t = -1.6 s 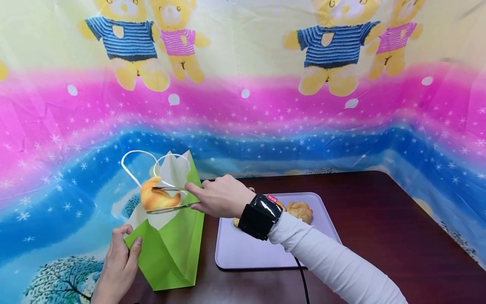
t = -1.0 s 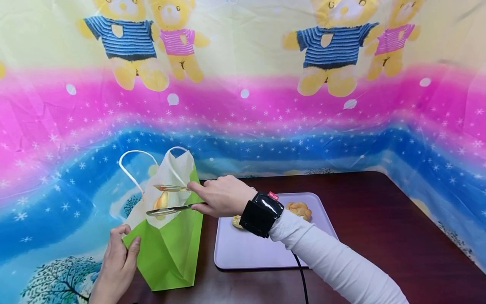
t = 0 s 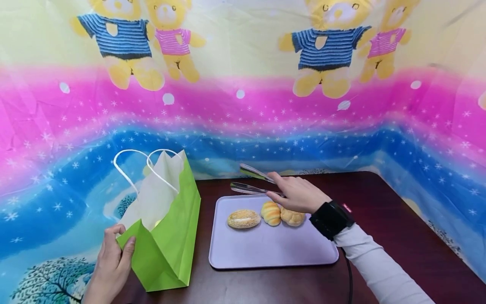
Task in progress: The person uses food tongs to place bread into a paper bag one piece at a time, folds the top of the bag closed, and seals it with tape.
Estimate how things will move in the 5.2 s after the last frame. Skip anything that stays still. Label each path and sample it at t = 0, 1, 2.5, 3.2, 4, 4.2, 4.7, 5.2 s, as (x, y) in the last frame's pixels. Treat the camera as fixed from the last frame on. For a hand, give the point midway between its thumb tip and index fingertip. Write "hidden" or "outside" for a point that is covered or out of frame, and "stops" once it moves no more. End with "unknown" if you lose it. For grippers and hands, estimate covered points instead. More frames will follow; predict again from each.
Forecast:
metal food tongs: (258, 182) (302, 208) (308, 213) (313, 210) (312, 212) (312, 212) (317, 211) (311, 201)
round knotted bun: (293, 216) (293, 216) (293, 216) (293, 210) (293, 210) (292, 211) (297, 210) (289, 201)
right hand: (267, 186) (309, 213) (318, 217) (321, 216) (320, 217) (321, 217) (324, 217) (317, 208)

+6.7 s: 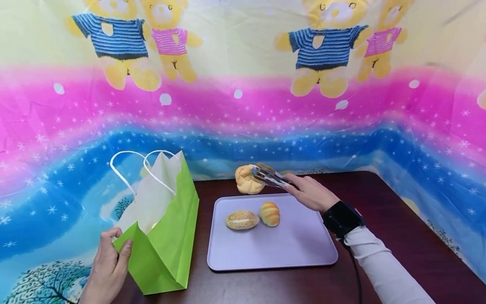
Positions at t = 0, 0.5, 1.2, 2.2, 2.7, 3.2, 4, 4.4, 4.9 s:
metal food tongs: (273, 177) (247, 170) (223, 166) (199, 163) (184, 162) (169, 165) (163, 181) (167, 186) (173, 191)
round knotted bun: (249, 179) (223, 173) (198, 172) (171, 172) (154, 172) (139, 174) (138, 192) (142, 197) (149, 202)
right hand: (283, 182) (259, 174) (236, 171) (214, 169) (200, 167) (186, 167) (181, 183) (185, 187) (191, 193)

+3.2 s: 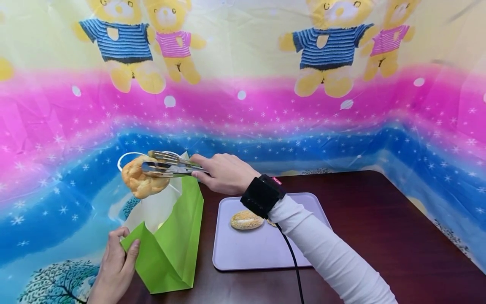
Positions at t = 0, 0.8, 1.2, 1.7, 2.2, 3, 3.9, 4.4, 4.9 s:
metal food tongs: (175, 167) (168, 183) (173, 187) (179, 193) (179, 195) (178, 195) (250, 180) (268, 186) (277, 194)
round knotted bun: (145, 177) (144, 194) (149, 199) (156, 204) (156, 207) (162, 220) hidden hidden hidden
right hand: (191, 169) (186, 185) (190, 189) (196, 194) (197, 197) (193, 195) (260, 184) (277, 191) (286, 200)

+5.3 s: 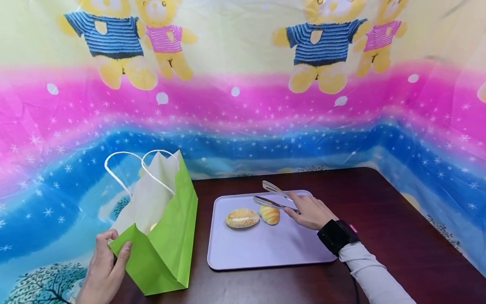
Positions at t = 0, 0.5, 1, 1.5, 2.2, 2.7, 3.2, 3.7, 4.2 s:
metal food tongs: (278, 198) (284, 205) (284, 208) (285, 209) (284, 210) (283, 209) (284, 209) (283, 207) (281, 203)
right hand: (286, 202) (291, 210) (292, 212) (291, 214) (290, 216) (290, 217) (291, 216) (290, 214) (289, 211)

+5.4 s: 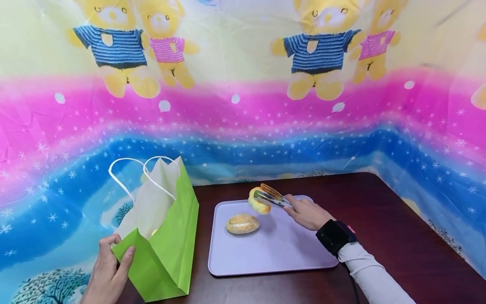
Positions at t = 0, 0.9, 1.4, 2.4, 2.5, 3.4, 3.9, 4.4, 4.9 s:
metal food tongs: (275, 198) (268, 190) (261, 187) (254, 179) (253, 178) (233, 173) (221, 172) (203, 173) (175, 176)
striped yellow bread roll: (260, 200) (251, 192) (244, 188) (236, 182) (235, 181) (215, 177) (203, 176) (185, 176) (158, 181)
right hand: (284, 205) (276, 196) (270, 192) (264, 185) (263, 185) (245, 179) (234, 178) (219, 177) (193, 181)

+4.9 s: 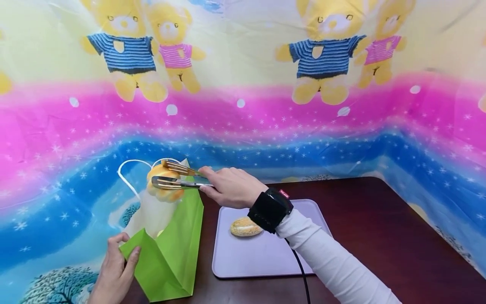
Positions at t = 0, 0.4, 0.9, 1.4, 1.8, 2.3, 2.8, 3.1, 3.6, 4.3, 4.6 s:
metal food tongs: (182, 177) (170, 190) (169, 203) (170, 203) (188, 194) (246, 187) (263, 201) (264, 211) (267, 219) stops
striped yellow bread roll: (166, 182) (153, 196) (155, 210) (163, 231) hidden hidden hidden hidden hidden hidden hidden
right hand: (199, 182) (187, 194) (186, 205) (188, 205) (204, 196) (255, 191) (271, 205) (272, 214) (274, 221) stops

